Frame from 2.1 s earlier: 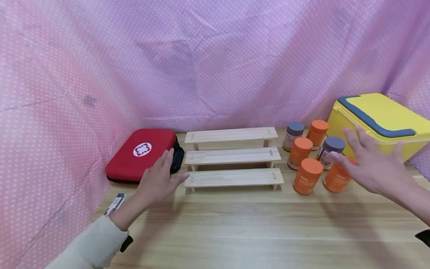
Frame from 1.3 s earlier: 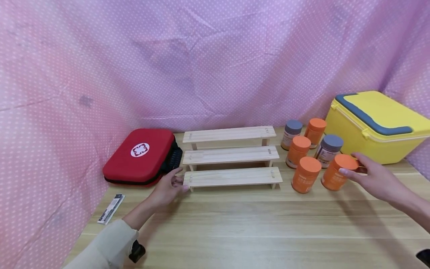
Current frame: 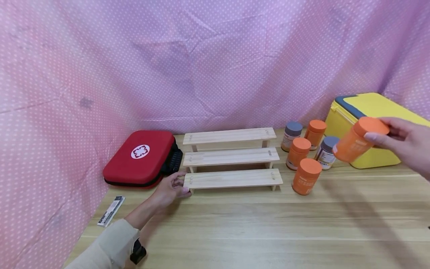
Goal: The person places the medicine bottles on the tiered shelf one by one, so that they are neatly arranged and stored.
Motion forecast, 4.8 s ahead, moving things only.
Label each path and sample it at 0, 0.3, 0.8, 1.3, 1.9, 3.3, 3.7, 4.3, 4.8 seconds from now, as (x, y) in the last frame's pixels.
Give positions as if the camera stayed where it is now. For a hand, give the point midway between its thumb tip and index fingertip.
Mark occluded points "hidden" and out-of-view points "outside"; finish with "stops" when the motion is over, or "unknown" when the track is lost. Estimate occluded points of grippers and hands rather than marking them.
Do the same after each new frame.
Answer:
large orange medicine bottle: (359, 140) (335, 119) (239, 111) (214, 122) stops
large orange medicine bottle: (306, 176) (306, 176) (306, 176) (306, 176) (306, 176) (307, 177) (306, 177) (307, 178) (308, 164)
right hand: (367, 129) (343, 109) (235, 103) (208, 114) (210, 110) (308, 167) (307, 168) (309, 167) (313, 153)

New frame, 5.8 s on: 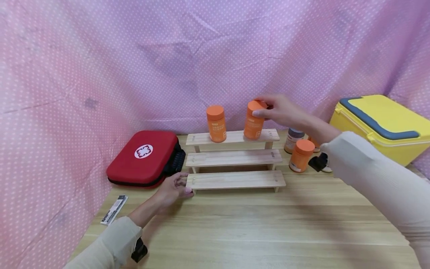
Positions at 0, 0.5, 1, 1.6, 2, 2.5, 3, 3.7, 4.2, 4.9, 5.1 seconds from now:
gray-capped medicine bottle: (328, 168) (328, 168) (328, 168) (328, 168) (328, 168) (332, 153) (332, 154) (336, 157) (339, 156) (297, 148) (273, 147)
right hand: (252, 107) (243, 110) (256, 101) (320, 125) (338, 134) (333, 141) (334, 144) (341, 147) (347, 144) (301, 136) (272, 135)

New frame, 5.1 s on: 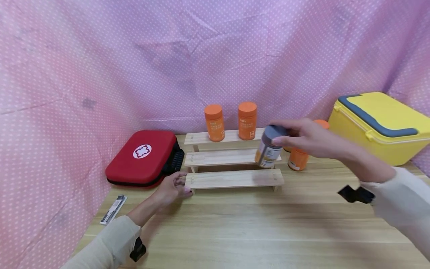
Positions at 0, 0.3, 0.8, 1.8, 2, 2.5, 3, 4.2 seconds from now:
gray-capped medicine bottle: (271, 146) (238, 146) (218, 147) stops
right hand: (270, 134) (231, 135) (208, 137) (208, 135) (222, 135) (284, 141) (313, 137) (302, 144)

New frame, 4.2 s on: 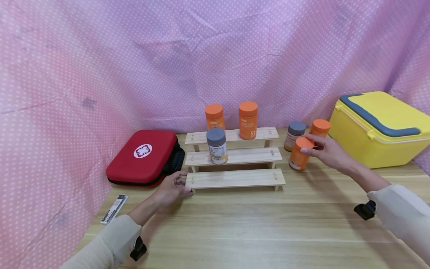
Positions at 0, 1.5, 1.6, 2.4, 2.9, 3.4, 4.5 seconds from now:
small orange medicine bottle: (301, 153) (310, 143) (303, 142) (255, 144) stops
right hand: (304, 144) (315, 133) (308, 132) (253, 134) (252, 135) (270, 133) (322, 121)

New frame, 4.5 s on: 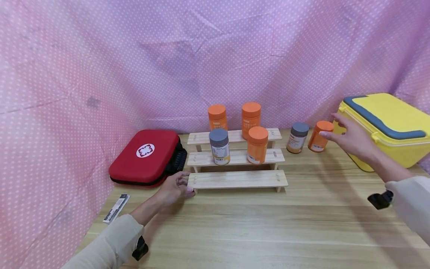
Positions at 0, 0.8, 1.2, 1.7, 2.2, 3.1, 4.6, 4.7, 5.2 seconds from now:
small orange medicine bottle: (320, 136) (320, 137) (320, 136) (319, 138) (328, 150) (302, 167) (221, 172) stops
right hand: (326, 122) (321, 126) (320, 127) (322, 126) (334, 141) (307, 157) (214, 163) (217, 163) (265, 168)

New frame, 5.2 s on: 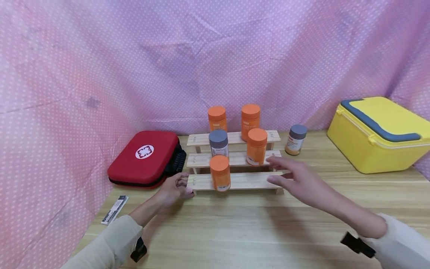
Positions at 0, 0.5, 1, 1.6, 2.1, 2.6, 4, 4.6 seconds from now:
gray-capped medicine bottle: (296, 140) (296, 140) (296, 140) (296, 139) (299, 142) (318, 147) (261, 172) (260, 172)
right hand: (265, 169) (310, 144) (305, 123) (297, 129) (302, 131) (325, 137) (260, 163) (259, 163)

